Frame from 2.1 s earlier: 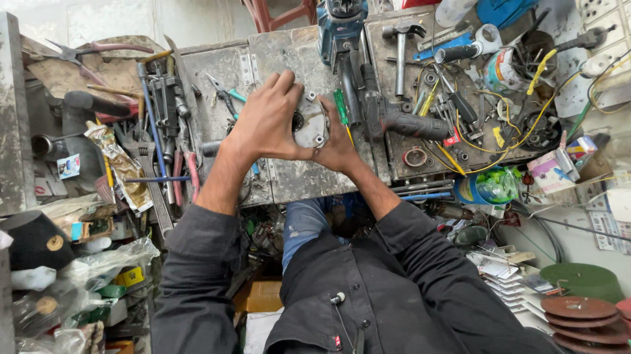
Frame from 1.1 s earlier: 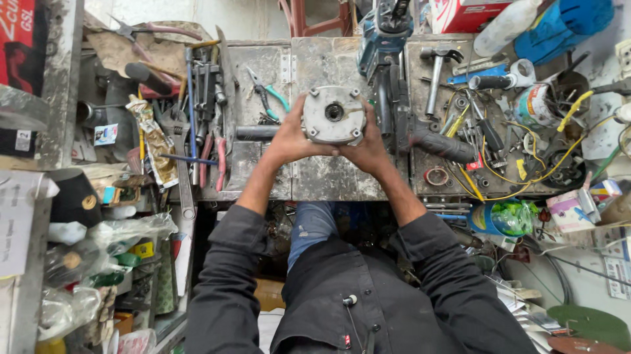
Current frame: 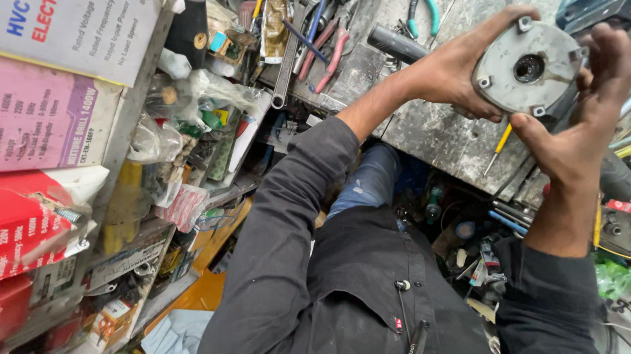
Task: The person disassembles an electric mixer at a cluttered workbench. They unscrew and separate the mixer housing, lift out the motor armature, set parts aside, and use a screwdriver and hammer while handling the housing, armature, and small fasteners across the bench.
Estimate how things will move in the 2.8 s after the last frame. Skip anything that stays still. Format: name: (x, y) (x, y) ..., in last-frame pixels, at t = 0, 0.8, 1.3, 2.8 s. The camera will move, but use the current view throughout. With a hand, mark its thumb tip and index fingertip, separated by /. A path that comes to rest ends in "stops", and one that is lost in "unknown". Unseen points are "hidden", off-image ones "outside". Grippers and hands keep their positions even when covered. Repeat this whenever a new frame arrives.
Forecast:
grey metal mixer housing with black side handle: (525, 69) (476, 75) (520, 65) (525, 63)
left hand: (494, 115)/(534, 12) (436, 116)/(489, 21) (486, 109)/(511, 12) (502, 115)/outside
right hand: (515, 121)/(606, 51) (437, 115)/(523, 45) (493, 113)/(560, 28) (553, 110)/(609, 38)

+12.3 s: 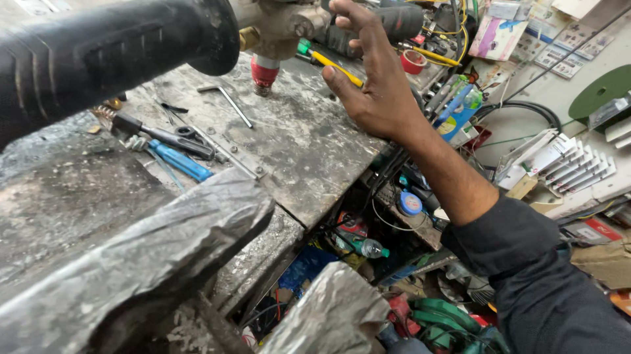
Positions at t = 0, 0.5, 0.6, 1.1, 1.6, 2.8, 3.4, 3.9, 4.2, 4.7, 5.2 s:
cylindrical motor armature: hidden hidden hidden hidden hidden (426, 76) (436, 27) outside outside (438, 3) (399, 59)
right hand: (324, 71)/(340, 11) (320, 70)/(338, 1) (319, 73)/(335, 2) (310, 81)/(316, 21) (386, 64)/(387, 32) (502, 109)/(474, 74) (498, 52)/(468, 21) outside (452, 25)/(439, 8) (414, 84)/(404, 78) (400, 98)/(395, 90)

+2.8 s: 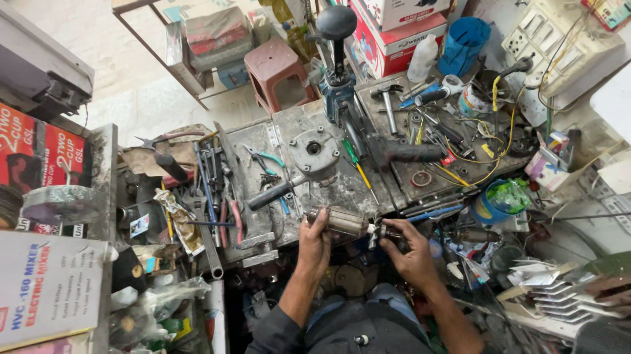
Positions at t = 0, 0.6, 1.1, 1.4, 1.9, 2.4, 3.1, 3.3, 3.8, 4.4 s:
cylindrical motor armature: (345, 222) (352, 211) (322, 206) (303, 209) (323, 220) (355, 207) (372, 204) (371, 208) (360, 201) (361, 199)
small metal fastener: hidden hidden hidden hidden hidden hidden (391, 193) (369, 200) hidden hidden
left hand: (323, 210)/(328, 210) (321, 205)/(329, 199) (288, 207)/(294, 196) (267, 210)/(271, 196) (347, 213)/(332, 212) (369, 197)/(357, 200) (385, 201)/(375, 197) (385, 209)/(376, 198) (374, 206)/(366, 198) (374, 205)/(367, 196)
right hand: (382, 243)/(387, 223) (402, 219)/(401, 199) (382, 204)/(380, 197) (361, 211)/(360, 203) (406, 200)/(408, 192) (438, 188)/(441, 180) (396, 202)/(398, 187) (371, 208)/(371, 192) (356, 205)/(359, 191) (357, 202)/(357, 184)

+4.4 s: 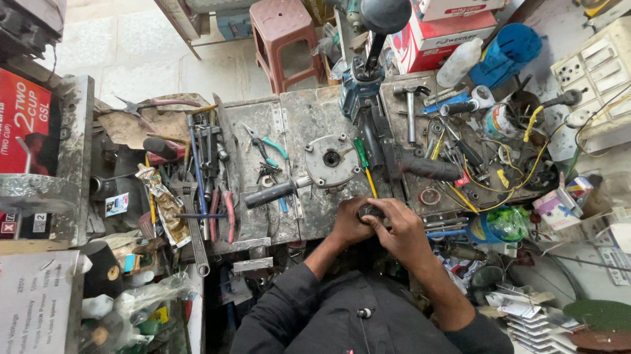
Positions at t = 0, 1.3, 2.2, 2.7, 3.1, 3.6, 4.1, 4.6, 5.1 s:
cylindrical motor armature: (370, 213) (364, 214) (389, 202) (386, 207) (389, 209) (385, 206) (386, 212) (380, 227) (279, 188)
steel claw hammer: (411, 108) (415, 97) (497, 220) (440, 218) (455, 226) (427, 213) (439, 218) (449, 199) (426, 135)
left hand: (381, 220)/(375, 209) (380, 211)/(371, 212) (405, 197)/(392, 202) (402, 208)/(393, 205) (402, 207)/(394, 205) (398, 208)/(389, 200) (398, 212)/(391, 208) (396, 227)/(388, 223) (304, 185)/(291, 188)
right hand: (367, 219)/(371, 201) (405, 99)/(403, 110) (483, 240)/(494, 216) (444, 240)/(450, 215) (450, 245)/(455, 222) (441, 241)/(446, 218) (449, 245)/(455, 223) (454, 224)/(457, 209) (430, 146)/(442, 132)

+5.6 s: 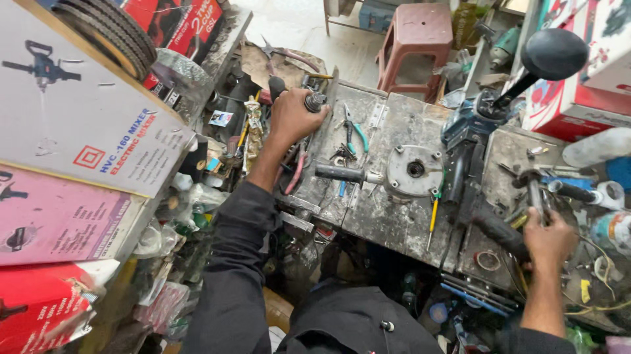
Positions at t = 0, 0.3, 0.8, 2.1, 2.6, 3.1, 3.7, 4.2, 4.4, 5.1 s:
grey metal mixer housing with black side handle: (413, 172) (413, 172) (413, 172) (413, 174) (417, 171) (426, 157) (428, 160) (435, 164) (429, 163) (434, 164)
cylindrical motor armature: (314, 101) (323, 111) (320, 103) (317, 136) stops
steel claw hammer: (534, 195) (540, 198) (554, 221) (552, 267) (532, 281) (455, 242) (419, 230) (434, 221) (446, 211) (410, 248)
left hand: (328, 106)/(314, 103) (340, 121)/(317, 114) (340, 126)/(327, 112) (415, 217)/(381, 142) (421, 199)/(408, 154) (441, 184)/(416, 147) (429, 177)/(402, 139) (435, 190)/(418, 147) stops
right hand: (531, 207)/(544, 210) (538, 215)/(548, 217) (547, 243)/(540, 245) (530, 281)/(528, 278) (518, 293)/(504, 287) (457, 253)/(469, 238) (430, 236)/(440, 217) (442, 233)/(456, 212) (450, 235)/(465, 215) (428, 253)/(430, 230)

